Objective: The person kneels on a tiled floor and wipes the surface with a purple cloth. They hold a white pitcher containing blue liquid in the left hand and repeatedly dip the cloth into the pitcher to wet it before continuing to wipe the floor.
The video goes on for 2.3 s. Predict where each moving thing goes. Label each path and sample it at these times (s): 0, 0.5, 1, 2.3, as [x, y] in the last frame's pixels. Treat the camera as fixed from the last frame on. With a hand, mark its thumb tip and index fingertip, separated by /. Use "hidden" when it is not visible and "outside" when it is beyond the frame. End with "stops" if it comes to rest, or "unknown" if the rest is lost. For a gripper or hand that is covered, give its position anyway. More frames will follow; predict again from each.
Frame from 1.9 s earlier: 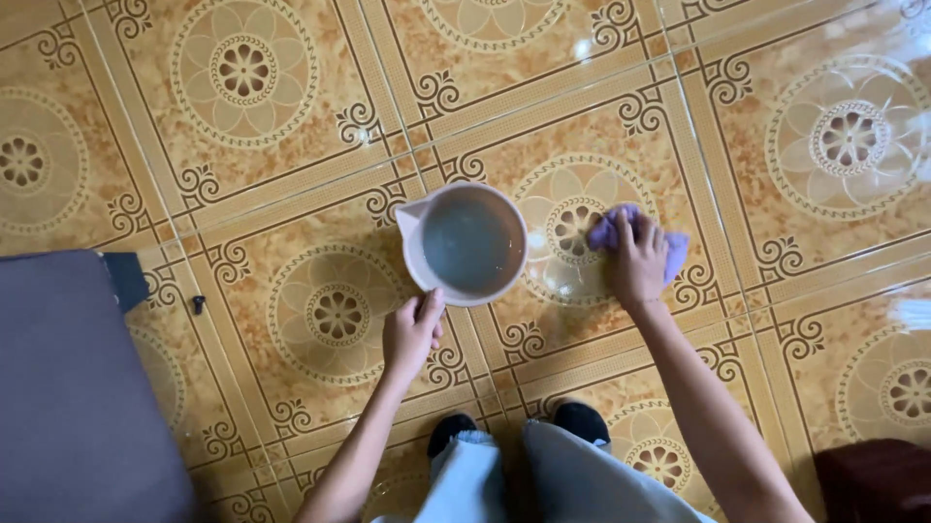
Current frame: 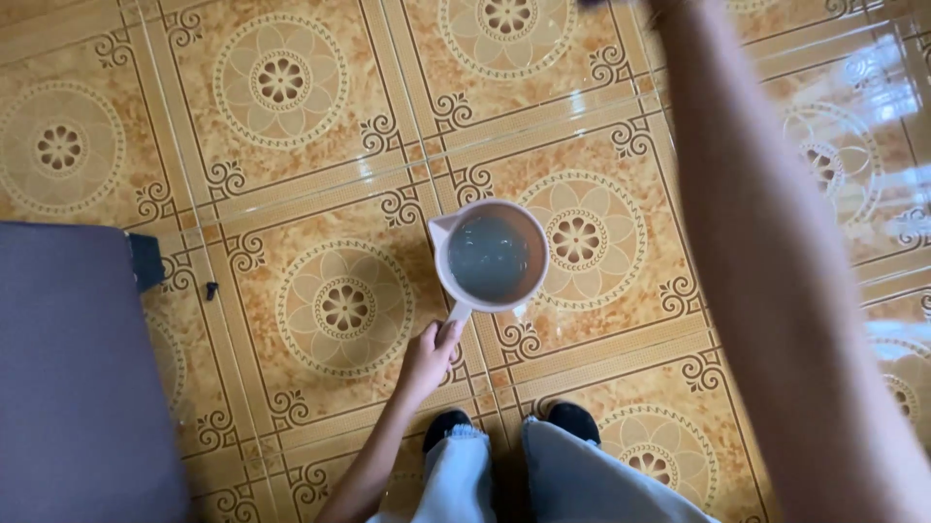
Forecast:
white pitcher with handle: [492, 257] [489, 267] [490, 279] [430, 259]
purple cloth: hidden hidden [814, 45] [554, 237]
left hand: [459, 328]/[456, 347] [459, 335]/[455, 354] [453, 345]/[454, 360] [384, 319]/[385, 333]

